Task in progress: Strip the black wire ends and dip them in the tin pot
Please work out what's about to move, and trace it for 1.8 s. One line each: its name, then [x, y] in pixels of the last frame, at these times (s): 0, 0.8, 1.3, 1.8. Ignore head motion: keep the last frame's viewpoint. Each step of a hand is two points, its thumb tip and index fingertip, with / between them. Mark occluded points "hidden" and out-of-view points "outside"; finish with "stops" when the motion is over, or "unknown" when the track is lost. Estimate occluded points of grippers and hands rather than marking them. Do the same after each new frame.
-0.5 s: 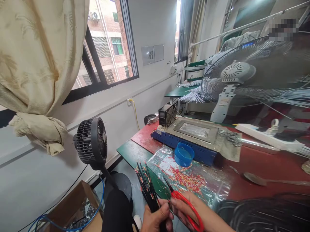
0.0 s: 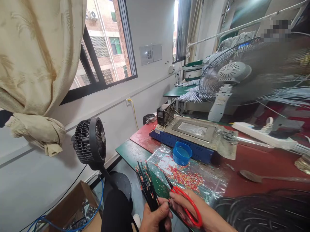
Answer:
right hand: [168, 190]/[176, 212] [169, 189]/[172, 204] [167, 197]/[172, 212] [169, 194]/[175, 212]

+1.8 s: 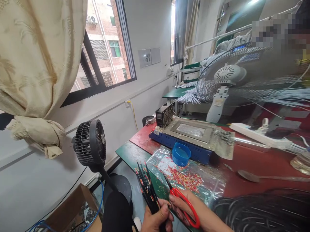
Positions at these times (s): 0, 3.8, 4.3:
red-handled scissors: [178, 196] [208, 126] [208, 125]
single black wire: [173, 209] [202, 127] [202, 127]
left hand: [166, 203]/[171, 212] [140, 157]/[148, 153] [142, 125]/[151, 120]
right hand: [169, 194]/[174, 213] [198, 121]/[202, 127] [198, 121]/[202, 127]

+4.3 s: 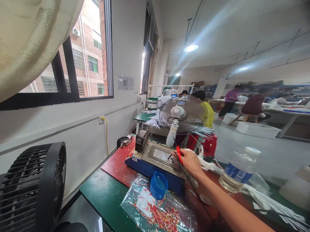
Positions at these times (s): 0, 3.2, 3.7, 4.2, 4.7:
red-handled scissors: [179, 154] outside outside outside outside
right hand: [172, 150]/[174, 155] outside outside outside outside

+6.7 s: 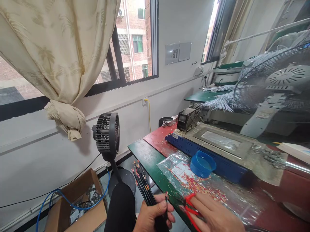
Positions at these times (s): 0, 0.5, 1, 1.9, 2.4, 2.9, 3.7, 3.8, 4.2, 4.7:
red-handled scissors: [189, 206] [188, 208] [192, 209] [199, 203] [199, 200] [200, 201] [201, 202] [201, 203] [200, 204] [201, 208]
bundle of black wires: [146, 190] [147, 191] [148, 191] [156, 192] [158, 191] [153, 183] [160, 187] [162, 189] [162, 192] [164, 193]
single black wire: [167, 200] [168, 201] [168, 200] [179, 206] [181, 205] [174, 192] [184, 202] [187, 207] [187, 210] [187, 212]
left hand: [167, 200]/[168, 198] [168, 201]/[168, 199] [168, 200]/[167, 197] [177, 204]/[176, 206] [179, 201]/[178, 205] [172, 187]/[171, 190] [181, 200]/[182, 199] [185, 206]/[186, 208] [185, 207]/[185, 211] [184, 206]/[187, 218]
right hand: [187, 207]/[187, 205] [189, 208]/[189, 208] [184, 204]/[191, 216] [183, 201]/[181, 208] [185, 197]/[185, 209] unknown

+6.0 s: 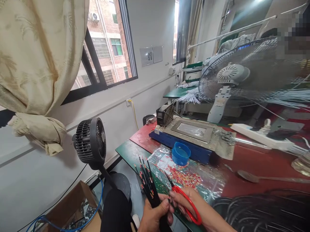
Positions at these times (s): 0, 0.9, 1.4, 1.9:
left hand: [168, 199]/[170, 202] [167, 202]/[169, 209] [167, 203]/[170, 208] [168, 206]/[170, 217]
right hand: [168, 189]/[172, 211] [168, 190]/[176, 207] [169, 194]/[170, 206] [169, 196]/[171, 207]

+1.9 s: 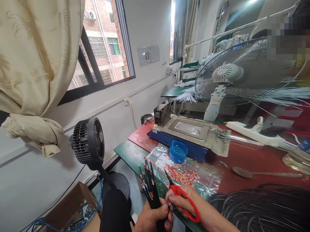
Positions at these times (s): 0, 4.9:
red-handled scissors: [178, 193] [198, 121]
single black wire: [170, 206] [195, 125]
right hand: [167, 194]/[169, 205] [194, 120]/[197, 125]

